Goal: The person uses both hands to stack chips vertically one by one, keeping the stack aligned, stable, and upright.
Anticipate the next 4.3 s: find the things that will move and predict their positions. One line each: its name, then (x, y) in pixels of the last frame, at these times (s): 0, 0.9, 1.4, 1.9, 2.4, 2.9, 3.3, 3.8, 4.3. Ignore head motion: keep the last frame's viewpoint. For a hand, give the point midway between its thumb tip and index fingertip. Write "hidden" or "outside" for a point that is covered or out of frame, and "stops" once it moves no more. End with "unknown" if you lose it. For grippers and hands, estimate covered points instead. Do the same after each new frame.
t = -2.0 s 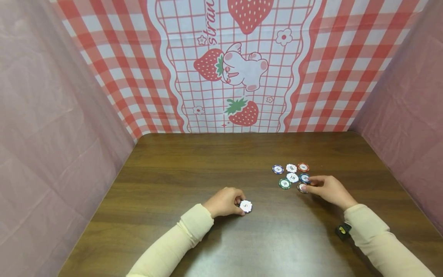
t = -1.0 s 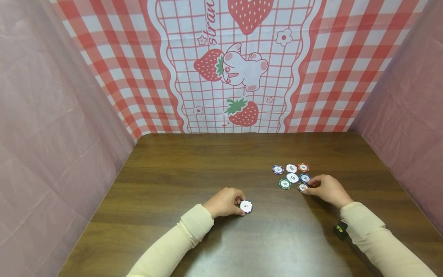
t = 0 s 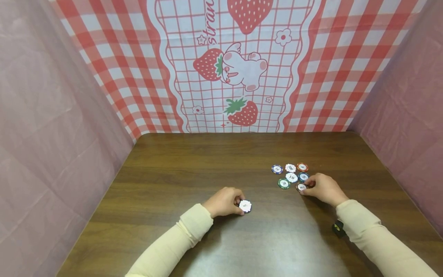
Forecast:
dark brown poker chip: (301, 187) (298, 183) (291, 179) (278, 180) (265, 185) (253, 195) (249, 201) (247, 205) (246, 205)
right hand: (305, 190) (302, 184) (295, 180) (283, 181) (270, 186) (258, 196) (253, 202) (252, 206) (251, 206)

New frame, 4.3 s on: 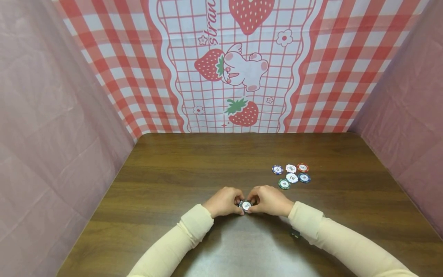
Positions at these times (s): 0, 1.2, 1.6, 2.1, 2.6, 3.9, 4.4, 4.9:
right hand: (251, 207) (251, 202) (258, 186) (286, 165) (306, 162) (309, 173) (307, 176) (307, 177)

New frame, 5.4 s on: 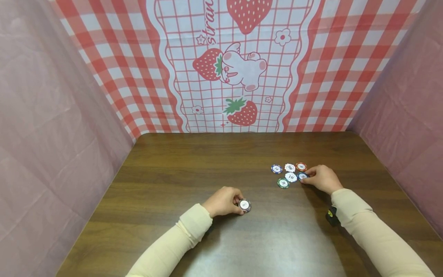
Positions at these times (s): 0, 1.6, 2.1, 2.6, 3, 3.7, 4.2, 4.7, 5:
blue poker chip: (302, 177) (290, 167) (274, 172) (260, 180) (251, 188) (244, 199) (244, 203) stops
right hand: (305, 177) (294, 168) (279, 173) (264, 181) (255, 189) (248, 200) (248, 203) stops

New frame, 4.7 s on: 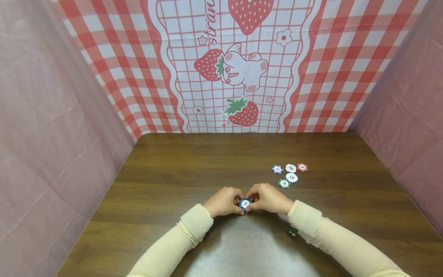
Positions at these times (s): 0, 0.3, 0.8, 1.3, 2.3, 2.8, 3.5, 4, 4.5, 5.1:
right hand: (249, 205) (249, 205) (249, 206) (253, 194) (291, 162) (304, 162) (306, 167) stops

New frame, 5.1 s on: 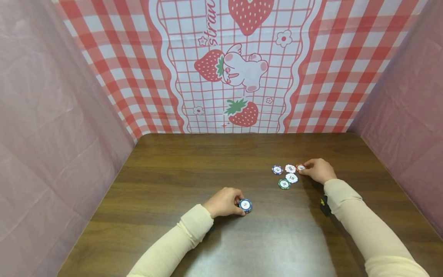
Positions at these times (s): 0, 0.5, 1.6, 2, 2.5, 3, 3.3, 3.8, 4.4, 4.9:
red poker chip: (301, 168) (301, 169) (294, 165) (284, 168) (268, 175) (257, 189) (250, 195) (246, 201) stops
right hand: (304, 168) (304, 168) (300, 166) (289, 169) (274, 177) (260, 189) (255, 195) (250, 201) (249, 204) (249, 204)

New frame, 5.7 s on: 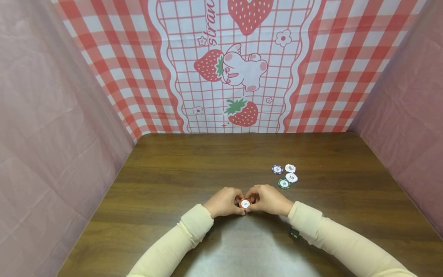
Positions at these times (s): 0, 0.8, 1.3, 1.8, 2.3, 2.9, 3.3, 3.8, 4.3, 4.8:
right hand: (249, 205) (256, 187) (273, 174) (285, 174) (288, 178) (287, 183) stops

